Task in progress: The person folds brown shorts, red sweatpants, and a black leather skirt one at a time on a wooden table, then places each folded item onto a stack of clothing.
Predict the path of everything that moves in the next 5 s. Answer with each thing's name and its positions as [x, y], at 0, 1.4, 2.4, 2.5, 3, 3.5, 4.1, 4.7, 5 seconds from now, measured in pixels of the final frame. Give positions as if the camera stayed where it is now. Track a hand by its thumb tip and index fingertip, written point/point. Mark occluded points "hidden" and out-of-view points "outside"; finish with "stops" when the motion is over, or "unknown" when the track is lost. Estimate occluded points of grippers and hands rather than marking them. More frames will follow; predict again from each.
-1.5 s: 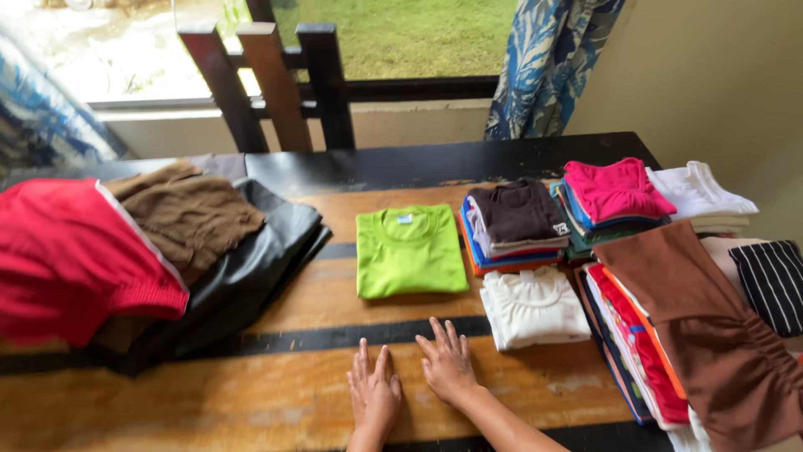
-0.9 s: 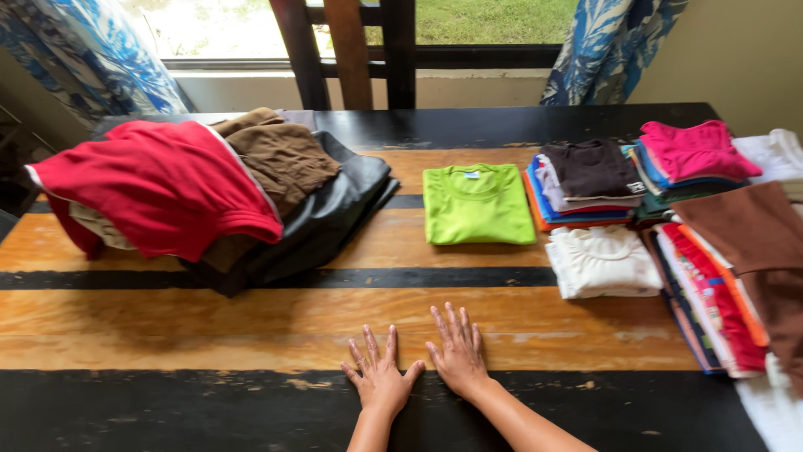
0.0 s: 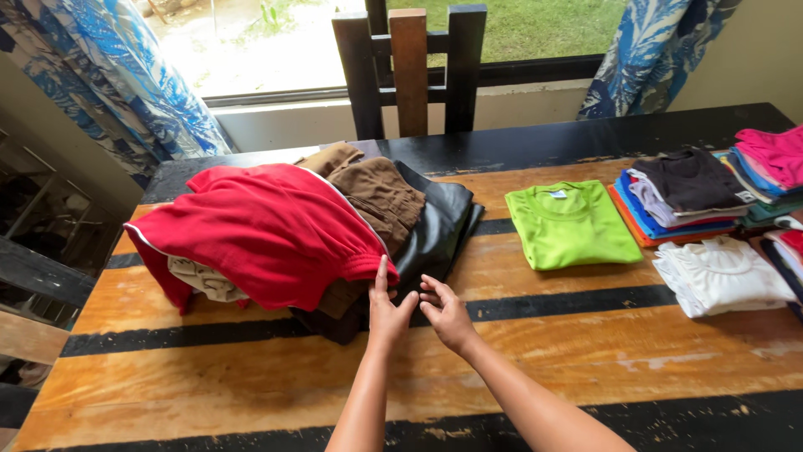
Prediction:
brown shorts: [374, 198] [404, 260] [458, 308] [469, 309] [530, 332] [649, 348] [568, 374] [582, 366] [585, 363]
red sweatpants with white piping: [270, 232] [268, 247] [257, 257] stops
left hand: [415, 293]/[383, 254] [333, 329]/[290, 319] [382, 338]/[371, 303] [420, 344]/[412, 314] [521, 364]/[487, 324] [608, 365]/[647, 368] [467, 390]/[486, 385] [520, 404]/[505, 392] [525, 408]/[491, 376]
right hand: [424, 304]/[424, 278] [458, 271]/[415, 276] [520, 309]/[505, 307] [533, 309]/[514, 305] [593, 330]/[582, 338] [635, 370]/[616, 317] [670, 337]/[681, 327] [680, 314]/[689, 300] [671, 355]/[682, 323]

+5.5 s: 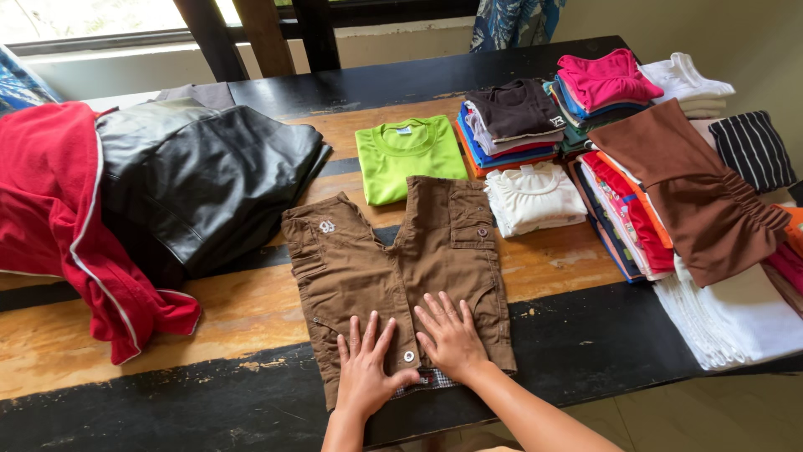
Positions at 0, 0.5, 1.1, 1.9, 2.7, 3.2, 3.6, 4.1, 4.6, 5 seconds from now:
brown shorts: [398, 289] [399, 287] [390, 282] [390, 278] [387, 270] [386, 268] [383, 267] [391, 278] [391, 307] [378, 291]
left hand: [414, 369]/[390, 317] [387, 364]/[389, 324] [381, 330]/[372, 298] [390, 296]/[368, 282] [368, 279]/[361, 266] [392, 303]/[375, 278] [360, 296]/[380, 270] [411, 325]/[421, 286] [410, 273]/[401, 267] [346, 238]/[355, 240]
right hand: [419, 337]/[418, 306] [412, 362]/[417, 320] [399, 324]/[400, 309] [386, 325]/[384, 299] [410, 314]/[404, 286] [404, 303]/[404, 287] [391, 308]/[398, 284] [423, 311]/[415, 300] [435, 313]/[443, 300] [457, 335]/[474, 324]

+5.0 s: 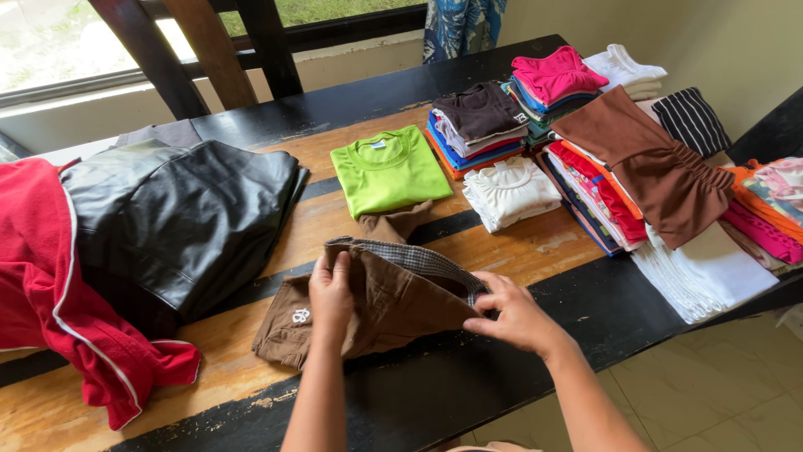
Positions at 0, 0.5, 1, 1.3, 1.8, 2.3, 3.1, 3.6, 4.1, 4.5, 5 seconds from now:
brown shorts: [383, 301] [381, 294] [382, 294] [383, 297] [409, 322] [400, 318] [415, 285] [411, 296] [387, 317] [396, 318] [390, 312]
left hand: [346, 253]/[354, 254] [328, 251]/[337, 248] [332, 252]/[339, 250] [329, 241]/[335, 243] [355, 250]/[362, 249] [358, 264]/[347, 243] [360, 352]/[372, 338] [367, 344]/[353, 337] [338, 338]/[313, 313] [339, 328]/[322, 310] [336, 319]/[316, 295]
right hand: [466, 332]/[480, 319] [474, 305]/[477, 281] [464, 314]/[456, 282] [466, 295]/[468, 286] [507, 262]/[506, 249] [488, 283]/[484, 271] [495, 339]/[498, 333] [458, 373]/[478, 374] [391, 446]/[373, 444] [505, 239]/[496, 236] [505, 270]/[479, 256]

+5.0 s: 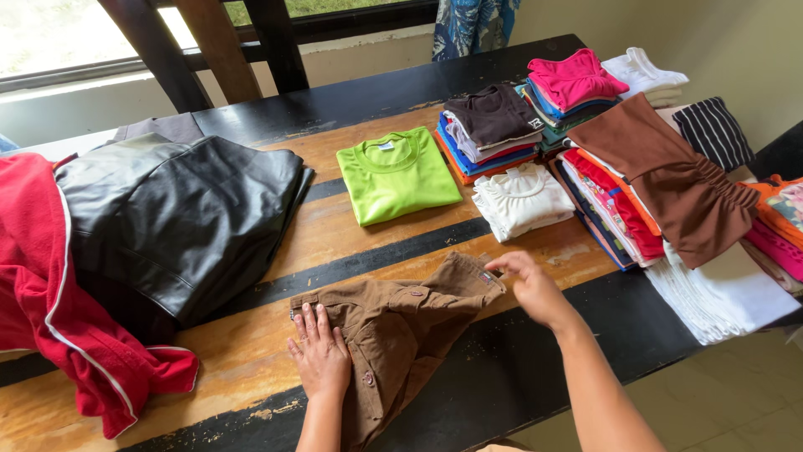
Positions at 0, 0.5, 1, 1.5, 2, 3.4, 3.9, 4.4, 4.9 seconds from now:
brown shorts: [395, 326] [386, 332] [378, 339] [386, 335] [388, 340] [394, 314] [394, 317] stops
left hand: [338, 330]/[318, 305] [331, 339]/[328, 307] [369, 351]/[329, 307] [380, 344]/[310, 300] [381, 341]/[311, 302] stops
right hand: [517, 287]/[490, 271] [391, 309]/[380, 293] [393, 303]/[374, 291] [473, 269]/[485, 262] [516, 313]/[512, 312] [462, 232]/[458, 232] [478, 238]/[480, 244] [500, 256]/[509, 266] [484, 272]/[500, 266]

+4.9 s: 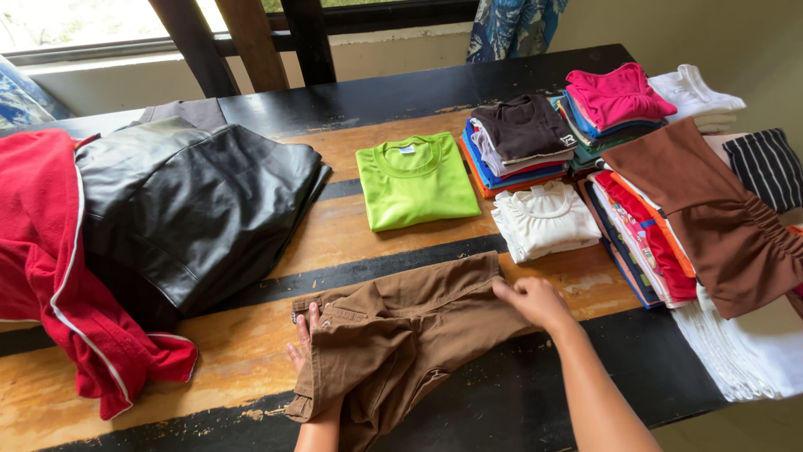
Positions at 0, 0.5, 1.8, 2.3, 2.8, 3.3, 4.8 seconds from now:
brown shorts: [404, 333] [401, 326] [396, 334] [397, 340] [402, 340] [394, 350] [417, 328]
left hand: [381, 354]/[329, 308] [379, 352]/[328, 305] [386, 348]/[332, 305] [375, 351]/[328, 312] [371, 340]/[343, 305] [340, 352]/[326, 310] [335, 343]/[327, 307]
right hand: [496, 296]/[514, 290] [486, 264]/[491, 259] [414, 317]/[413, 284] [464, 318]/[474, 282] [363, 374]/[325, 357] [485, 301]/[487, 285] [490, 243]/[489, 248]

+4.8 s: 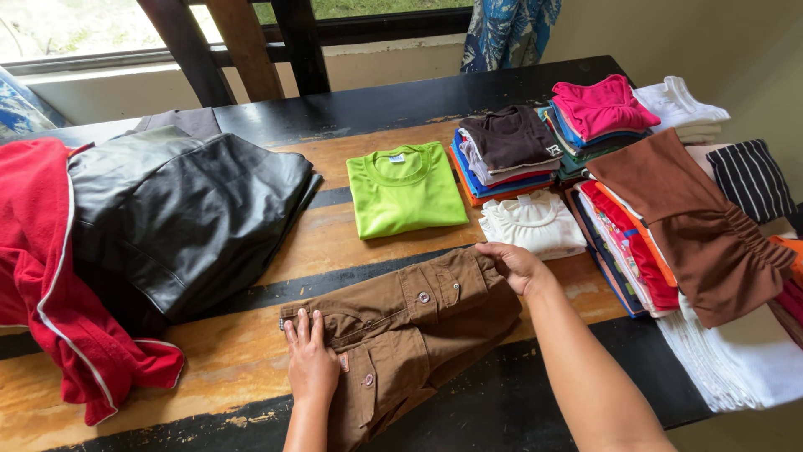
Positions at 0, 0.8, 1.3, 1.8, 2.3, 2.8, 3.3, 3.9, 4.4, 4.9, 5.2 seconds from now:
brown shorts: [404, 333] [401, 320] [402, 332] [402, 336] [399, 340] [396, 333] [402, 330] [399, 346] [416, 354] [418, 369] [415, 384]
left hand: [322, 347]/[316, 312] [322, 345]/[315, 309] [324, 349]/[317, 309] [351, 343]/[322, 317] [375, 353]/[326, 320] [429, 382]/[398, 320] [426, 372]/[391, 321] [334, 322]/[314, 313] [342, 374]/[328, 364] [346, 371]/[351, 357] [404, 407]/[421, 382]
right hand: [478, 249]/[477, 254] [468, 251]/[463, 239] [483, 275]/[490, 265] [505, 291]/[503, 300] [504, 304]/[512, 283] [410, 330]/[418, 286] [436, 318]/[467, 284] [446, 311]/[463, 273] outside/[362, 392] outside/[363, 422] outside

